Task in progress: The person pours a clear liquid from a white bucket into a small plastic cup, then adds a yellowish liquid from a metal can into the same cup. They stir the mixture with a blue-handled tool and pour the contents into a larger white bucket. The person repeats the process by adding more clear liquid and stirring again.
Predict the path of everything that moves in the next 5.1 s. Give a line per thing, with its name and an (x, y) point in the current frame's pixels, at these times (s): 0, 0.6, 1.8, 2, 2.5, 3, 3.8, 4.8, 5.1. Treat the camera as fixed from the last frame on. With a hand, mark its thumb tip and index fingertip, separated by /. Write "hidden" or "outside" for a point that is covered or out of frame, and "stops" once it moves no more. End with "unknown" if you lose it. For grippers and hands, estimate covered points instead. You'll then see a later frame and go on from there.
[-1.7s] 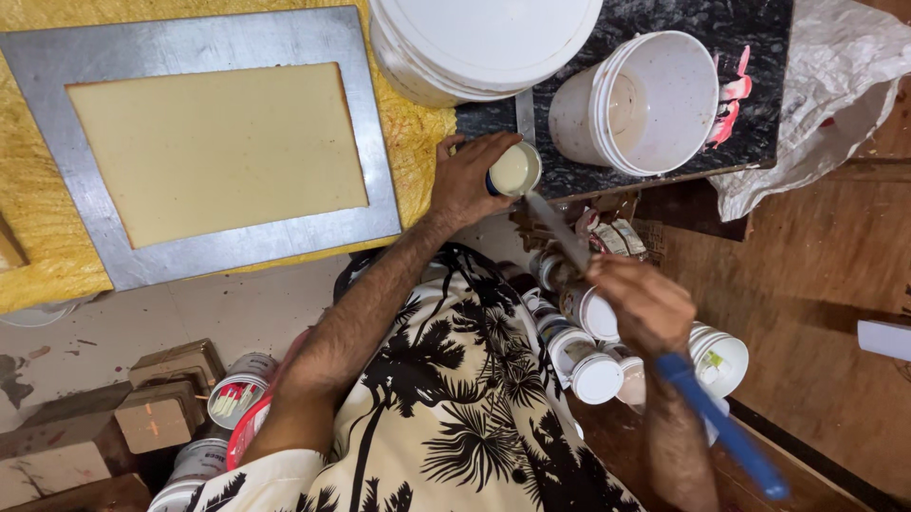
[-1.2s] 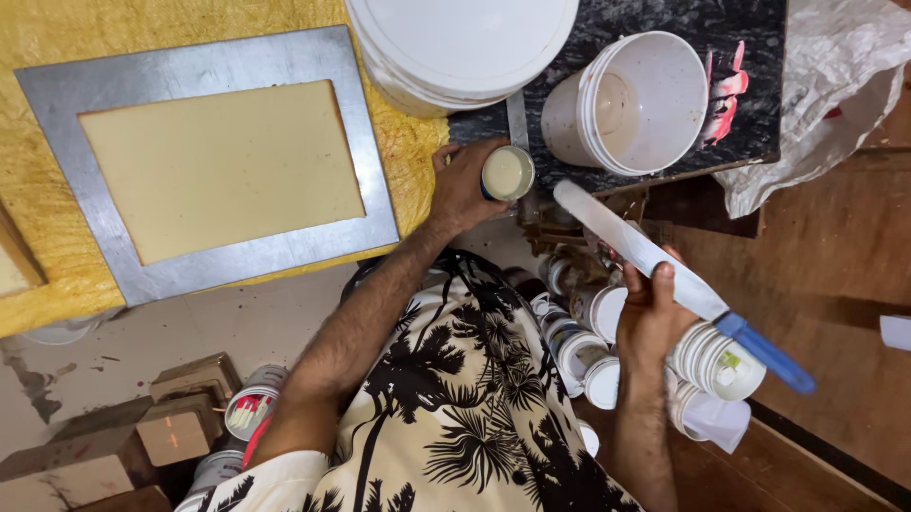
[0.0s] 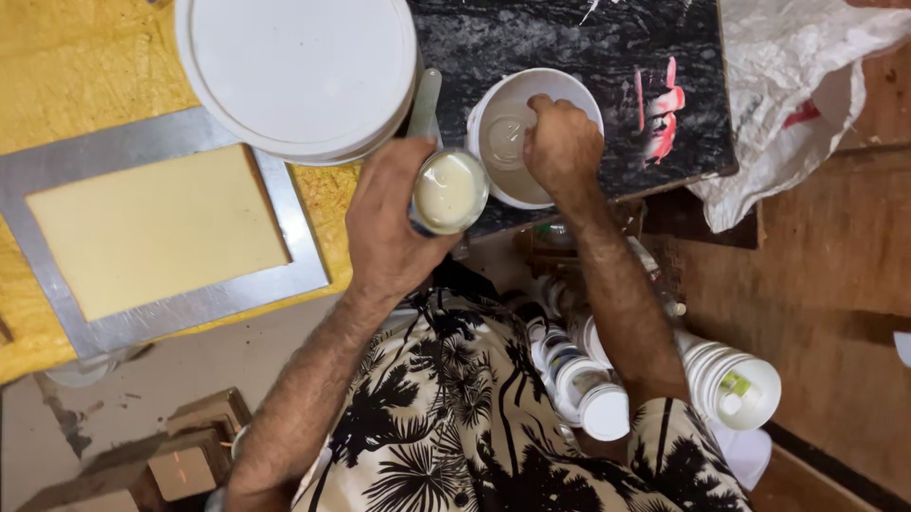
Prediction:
blue-labelled metal can: (447, 193) (448, 111) (472, 56) (478, 43) (417, 158) (399, 229) (427, 191) stops
small clear plastic cup: (510, 138) (518, 117) (523, 107) (517, 108) (504, 111) (533, 124) (551, 131) (603, 113) (702, 53)
left hand: (460, 217)/(431, 147) (435, 118)/(438, 48) (473, 43)/(507, 10) (505, 97)/(529, 58) (455, 185)/(385, 113) (432, 247)/(374, 196) (445, 215)/(407, 159) (446, 210)/(414, 158) (450, 213)/(417, 162)
right hand: (528, 125)/(532, 99) (546, 115)/(550, 98) (550, 116)/(553, 97) (550, 115)/(555, 99) (495, 137)/(489, 130) (511, 129)/(490, 118) (548, 134)/(539, 103) (566, 117)/(566, 86) (654, 123)/(638, 82)

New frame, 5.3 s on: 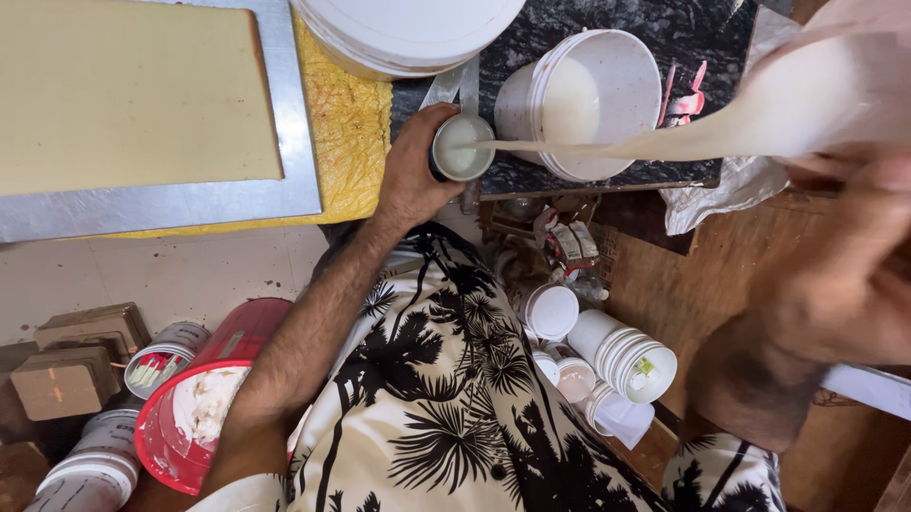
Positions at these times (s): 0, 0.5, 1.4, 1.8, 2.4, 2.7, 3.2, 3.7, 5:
blue-labelled metal can: (461, 148) (510, 142) (639, 6) (654, 38) (621, 101) (597, 95) (583, 96) (579, 105) (581, 123)
small clear plastic cup: (833, 85) (632, 101) (623, 100) (616, 107) hidden hidden hidden hidden hidden
left hand: (468, 181)/(453, 111) (504, 178)/(508, 93) (623, 72)/(669, 56) (620, 89)/(685, 77) (628, 130)/(669, 48) (593, 129)/(636, 31) (580, 117)/(629, 91) (570, 123)/(623, 100) (569, 144)/(617, 123)
right hand: (804, 189)/(821, 159) (624, 143)/(649, 129) (614, 127)/(636, 102) (606, 128)/(625, 112) (589, 137)/(595, 129) (656, 152)/(655, 113) (577, 117)/(596, 101) (552, 141)/(581, 118) (575, 195)/(552, 158)

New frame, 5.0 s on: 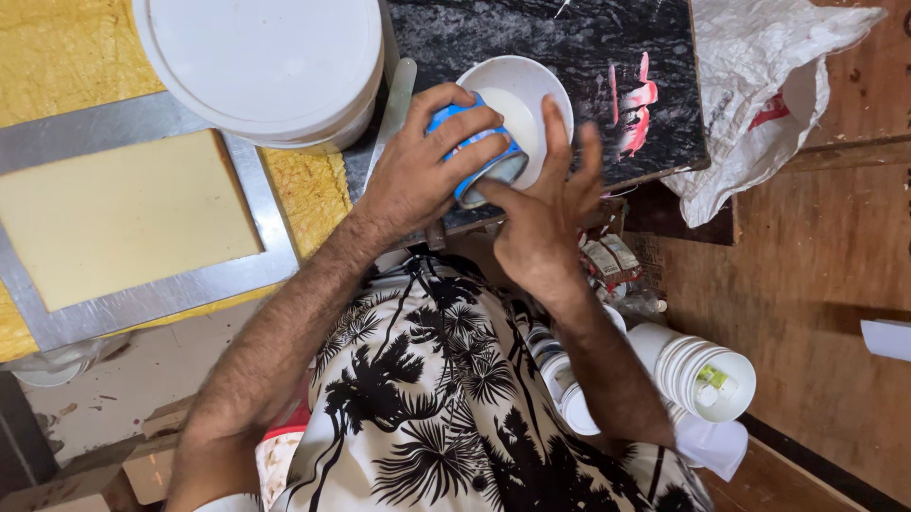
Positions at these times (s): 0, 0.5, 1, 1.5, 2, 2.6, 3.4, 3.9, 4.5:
blue-labelled metal can: (478, 149) (488, 166) (466, 183) (457, 182) (404, 187) (398, 197) (448, 159) (490, 161) (494, 160)
small clear plastic cup: hidden hidden (480, 121) (480, 121) (480, 121) (491, 129) (535, 118) (617, 92) (715, 45)
left hand: (480, 170)/(504, 141) (485, 191)/(489, 125) (462, 212)/(483, 167) (466, 202)/(462, 168) (432, 203)/(377, 150) (438, 223)/(372, 166) (466, 198)/(429, 120) (510, 211)/(476, 120) (499, 206)/(487, 118)
right hand: (514, 214)/(476, 185) (494, 190)/(474, 173) (496, 249)/(455, 219) (496, 230)/(458, 210) (544, 175)/(505, 157) (493, 143)/(488, 128) (590, 116)/(588, 79) (698, 100)/(699, 62) (824, 125)/(818, 63)

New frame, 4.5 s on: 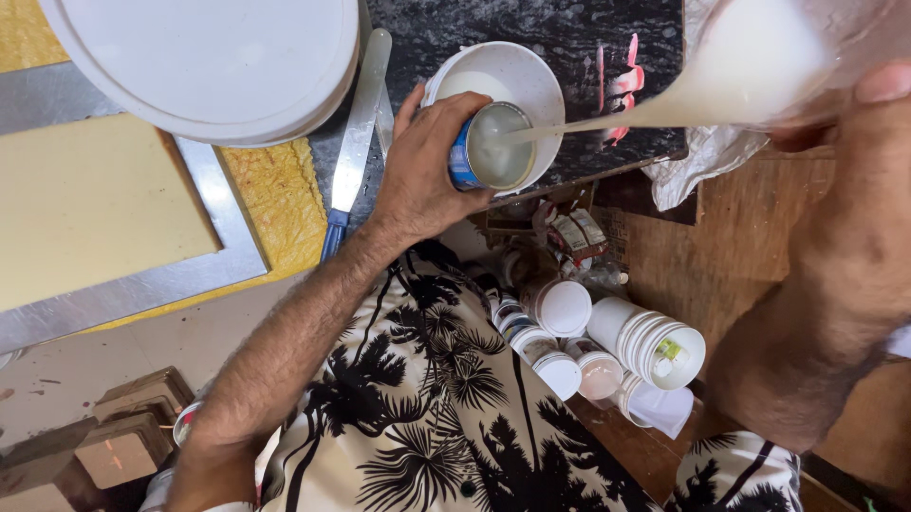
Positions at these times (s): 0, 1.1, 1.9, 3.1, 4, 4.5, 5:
blue-labelled metal can: (492, 146) (471, 96) (521, 44) outside hidden hidden hidden
small clear plastic cup: (790, 57) (512, 146) (534, 134) (562, 99) (541, 125) (575, 127) hidden
left hand: (495, 196)/(488, 101) (464, 107)/(493, 73) (516, 96)/(549, 95) (503, 45)/outside (490, 287)/(468, 255) (383, 300)/(357, 270) (225, 252)/(181, 216)
right hand: (870, 147)/(875, 79) (527, 158)/(534, 131) (534, 124)/(541, 95) (557, 110)/(561, 97) (534, 133)/(546, 115) (574, 126)/(588, 105) (544, 148)/(533, 135)

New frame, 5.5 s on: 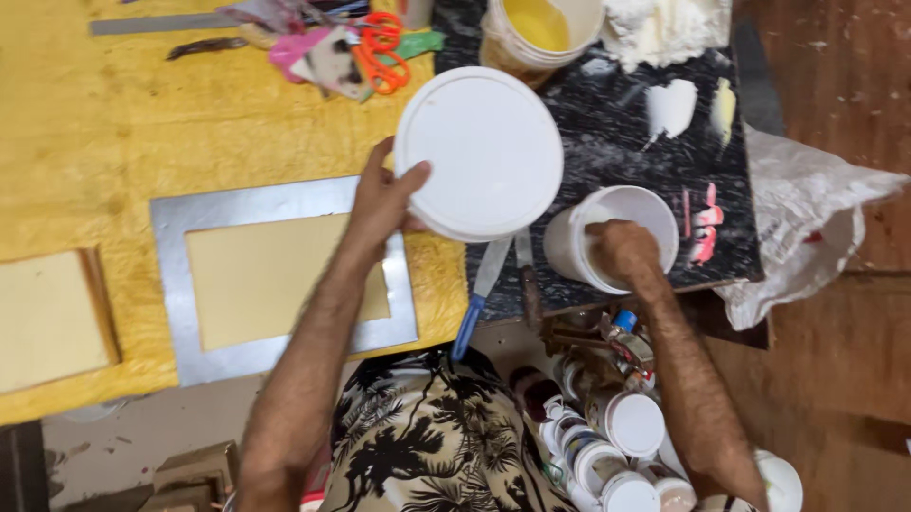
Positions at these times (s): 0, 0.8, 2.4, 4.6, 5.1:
large white lidded bucket: (478, 154) (652, 119) hidden (671, 176) (671, 176)
white plastic bottle: (417, 13) (417, 13) (417, 13) (520, 101) (499, 140)
left hand: (427, 168)/(400, 141) (602, 91)/(589, 71) outside (525, 50)/(511, 49) (505, 135)/(519, 107)
right hand: (601, 250)/(588, 230) (576, 265)/(558, 244) (516, 216)/(523, 195) (606, 261)/(604, 238) (604, 272)/(593, 249)

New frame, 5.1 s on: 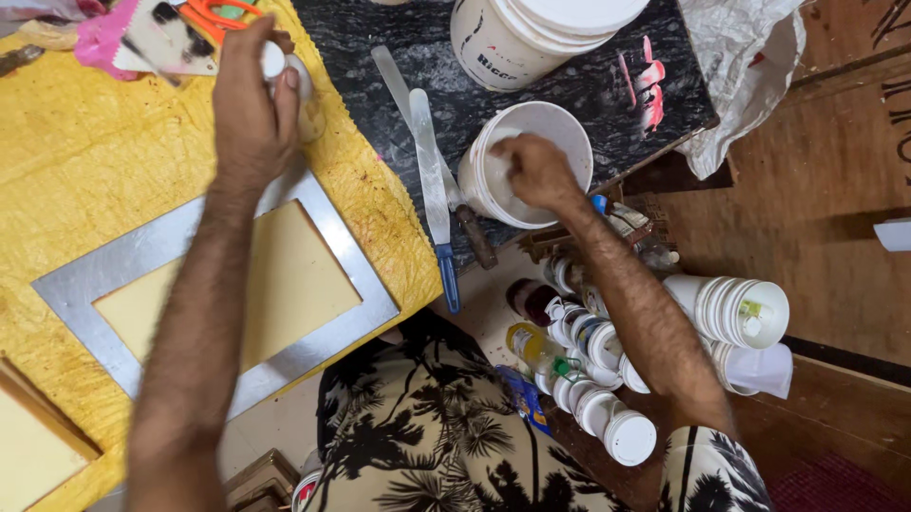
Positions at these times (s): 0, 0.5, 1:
small clear plastic cup: hidden (565, 139) (529, 160)
left hand: (283, 75)/(275, 29) (285, 61)/(263, 25) (300, 136)/(215, 99)
right hand: (517, 174)/(497, 153) (598, 142)/(596, 118) (429, 245)/(443, 197)

